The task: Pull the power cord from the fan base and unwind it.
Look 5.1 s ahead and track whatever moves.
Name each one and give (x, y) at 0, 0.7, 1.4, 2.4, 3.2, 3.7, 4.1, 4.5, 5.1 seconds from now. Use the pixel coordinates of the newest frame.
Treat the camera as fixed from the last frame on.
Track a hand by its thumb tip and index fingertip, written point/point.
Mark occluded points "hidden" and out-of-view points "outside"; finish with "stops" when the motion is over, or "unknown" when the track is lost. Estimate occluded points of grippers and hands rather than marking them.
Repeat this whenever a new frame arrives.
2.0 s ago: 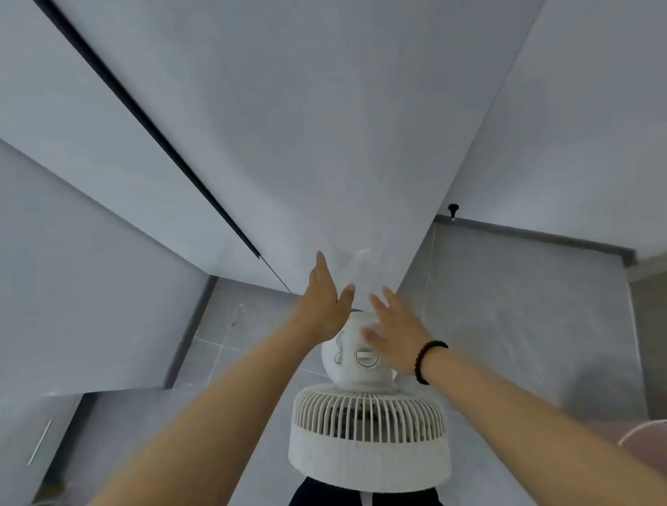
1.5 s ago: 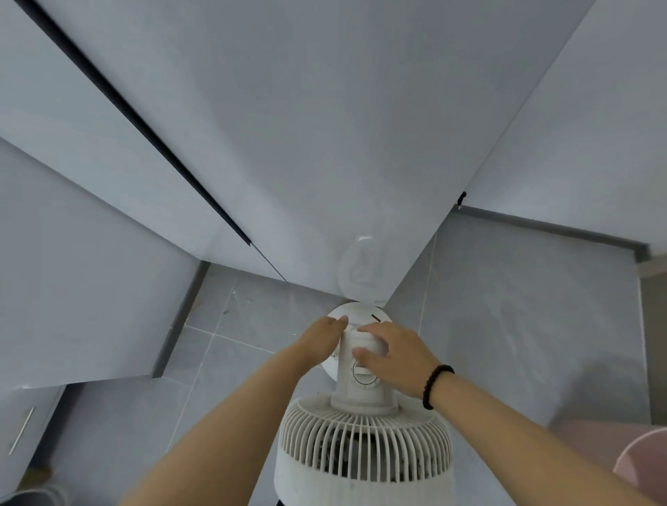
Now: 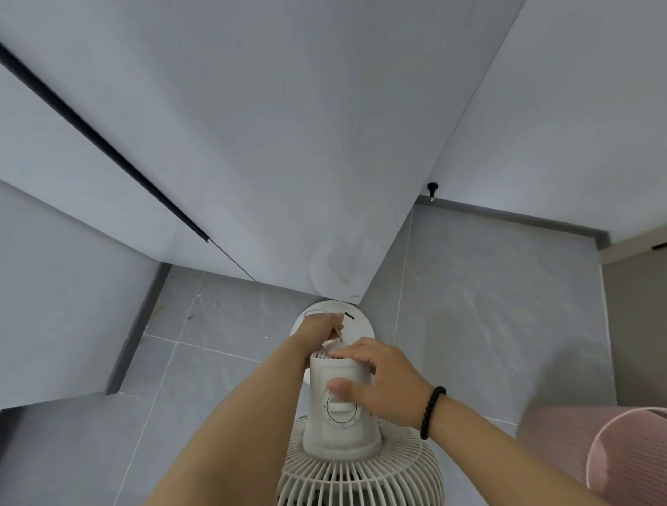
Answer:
white pedestal fan: (349, 443) (333, 450) (326, 449) (321, 473) outside stops
white power cord with plug: (337, 334) (283, 304) (307, 330) (260, 280) (283, 254) (40, 245) hidden hidden hidden
left hand: (341, 317)/(343, 326) (277, 292)/(303, 294) (293, 358)/(313, 359) (234, 270)/(272, 278) (271, 371)/(283, 385) (227, 353)/(288, 262) unknown
right hand: (327, 380)/(324, 352) (314, 369)/(315, 345) (300, 310)/(296, 324) (294, 373)/(272, 362) (280, 192)/(268, 217) (113, 226)/(142, 169) unknown

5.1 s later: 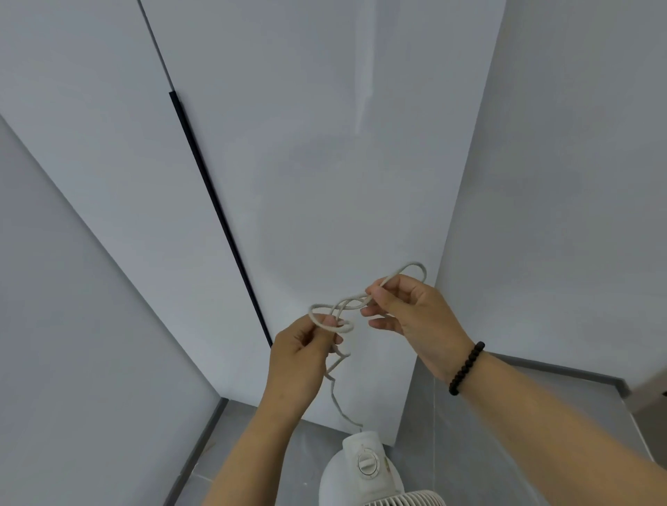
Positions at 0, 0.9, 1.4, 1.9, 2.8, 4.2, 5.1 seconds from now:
white power cord with plug: (352, 307) (365, 324) (365, 334) (363, 313) (372, 333) (359, 333) (343, 297)
left hand: (333, 319)/(350, 326) (346, 307)/(362, 313) (321, 302)/(334, 315) (271, 293)/(291, 299) (363, 331)/(346, 293) (339, 283)/(358, 303) (304, 241)/(331, 251)
right hand: (373, 290)/(365, 294) (372, 305)/(365, 274) (380, 298)/(381, 303) (415, 279)/(404, 282) (398, 292)/(380, 293) (382, 326)/(362, 317) (369, 353)/(359, 348)

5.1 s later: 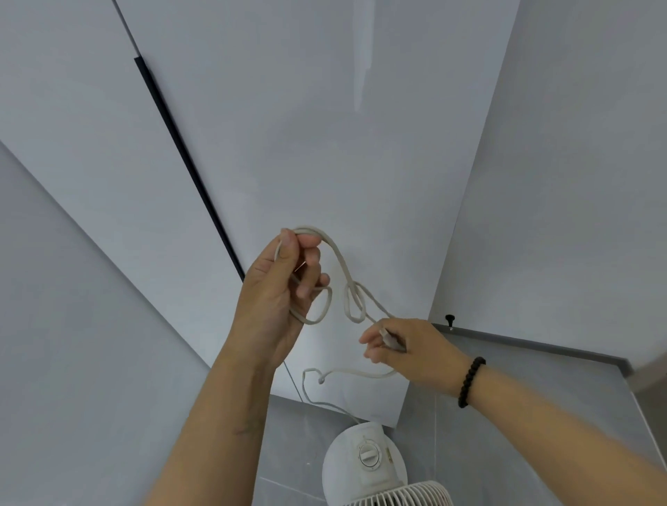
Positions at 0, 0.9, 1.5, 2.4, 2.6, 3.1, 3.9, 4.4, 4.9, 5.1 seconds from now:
white power cord with plug: (340, 292) (359, 299) (339, 293) (347, 322) (332, 316) (350, 302) (310, 315) (354, 326) (349, 327) (337, 331)
left hand: (293, 232)/(324, 244) (303, 242)/(331, 259) (280, 226)/(301, 242) (318, 248)/(347, 252) (295, 249)/(318, 246) (380, 288)/(374, 267) (311, 269)/(325, 277) (396, 386)/(364, 337) (370, 338)/(368, 356) (360, 326)/(355, 353)
right hand: (370, 350)/(359, 344) (410, 316)/(408, 335) (362, 370)/(353, 358) (321, 388)/(342, 304) (338, 357)/(353, 352) (365, 329)/(371, 361) (370, 369)/(384, 385) (373, 367)/(374, 340) (390, 341)/(401, 327) (391, 356)/(389, 355)

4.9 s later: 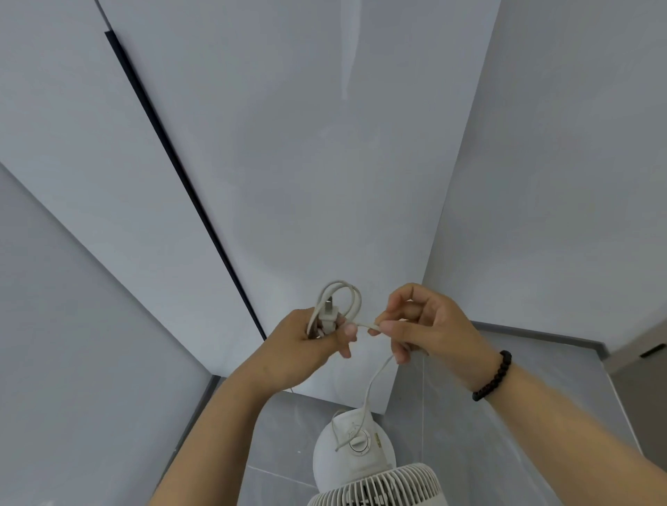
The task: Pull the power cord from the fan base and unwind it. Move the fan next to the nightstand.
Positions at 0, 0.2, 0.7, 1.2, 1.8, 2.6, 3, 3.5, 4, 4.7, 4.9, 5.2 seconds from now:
white pedestal fan: (368, 466) (368, 466) (368, 466) (368, 466) (368, 466) (368, 466) (368, 466) (368, 466) (368, 466) (373, 484) (373, 483) (366, 499)
white power cord with plug: (336, 313) (324, 317) (273, 308) (305, 318) (310, 344) (286, 349) (267, 338) (343, 402) (327, 413) (335, 434) (332, 433) (316, 459)
left hand: (357, 324)/(355, 342) (347, 312)/(342, 339) (260, 272)/(271, 278) (344, 337)/(324, 320) (333, 365)/(322, 374) (294, 327)/(299, 332) (281, 313)/(277, 320) (365, 408)/(352, 405) (345, 412)/(341, 418) (371, 434)/(360, 426) (368, 436)/(362, 429) (352, 453)/(349, 446)
right hand: (376, 326)/(388, 313) (377, 340)/(376, 340) (364, 354)/(364, 383) (350, 353)/(355, 380) (345, 349)/(343, 363) (332, 368)/(332, 373) (357, 396)/(355, 400) (360, 388)/(349, 387) (357, 384)/(359, 391) (357, 407)/(360, 422) (355, 410)/(356, 427) (335, 419)/(337, 437)

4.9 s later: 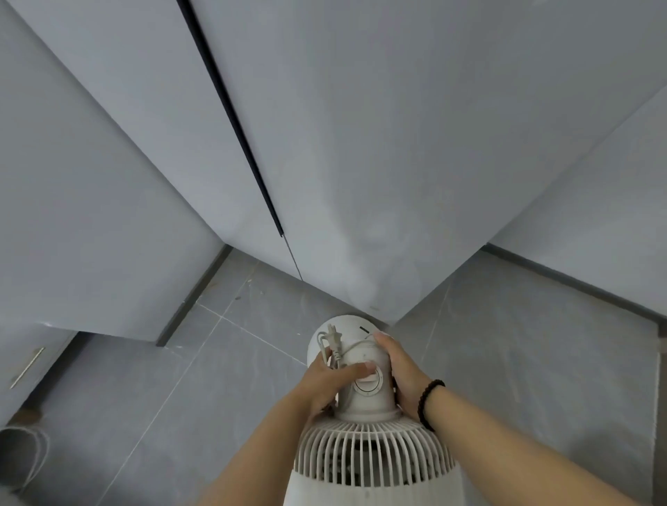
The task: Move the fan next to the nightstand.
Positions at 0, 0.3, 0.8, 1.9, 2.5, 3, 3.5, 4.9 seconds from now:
white pedestal fan: (370, 428) (358, 445) (282, 485) outside outside outside outside outside
white power cord with plug: (332, 351) (305, 377) (204, 446) outside outside outside outside outside
left hand: (377, 369)/(370, 355) (352, 385)/(349, 372) (260, 434)/(263, 408) outside outside outside outside outside
right hand: (366, 331)/(362, 344) (339, 336)/(338, 349) (226, 376)/(257, 375) outside outside outside outside outside

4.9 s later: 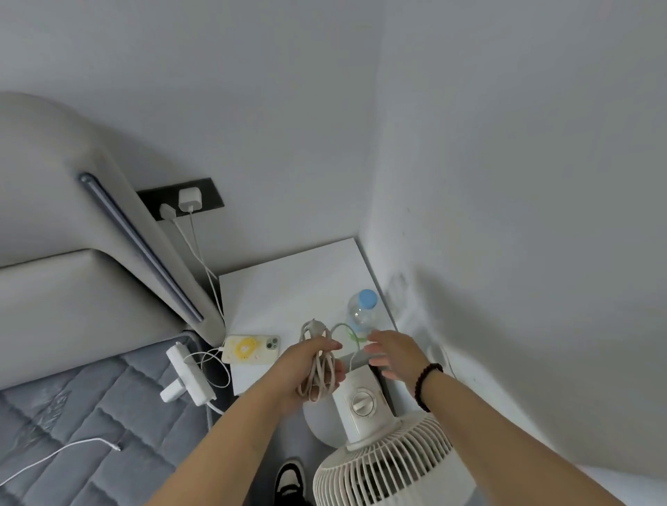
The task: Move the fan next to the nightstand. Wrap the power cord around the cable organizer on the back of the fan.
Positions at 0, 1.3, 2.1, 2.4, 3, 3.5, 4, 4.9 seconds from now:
white power cord with plug: (319, 360) (378, 305) (281, 403) (276, 416) (270, 422) (300, 387) (353, 348) (433, 353)
left hand: (336, 348)/(342, 352) (365, 281)/(383, 282) (230, 352)/(254, 346) (229, 378)/(249, 369) (258, 383)/(273, 381) (310, 364)/(321, 348) (350, 360)/(360, 369) (405, 339)/(412, 341)
right hand: (372, 335)/(367, 345) (361, 315)/(366, 307) (274, 393)/(284, 387) (258, 412)/(284, 401) (277, 421)/(269, 417) (315, 390)/(299, 390) (339, 366)/(334, 365) (433, 354)/(431, 363)

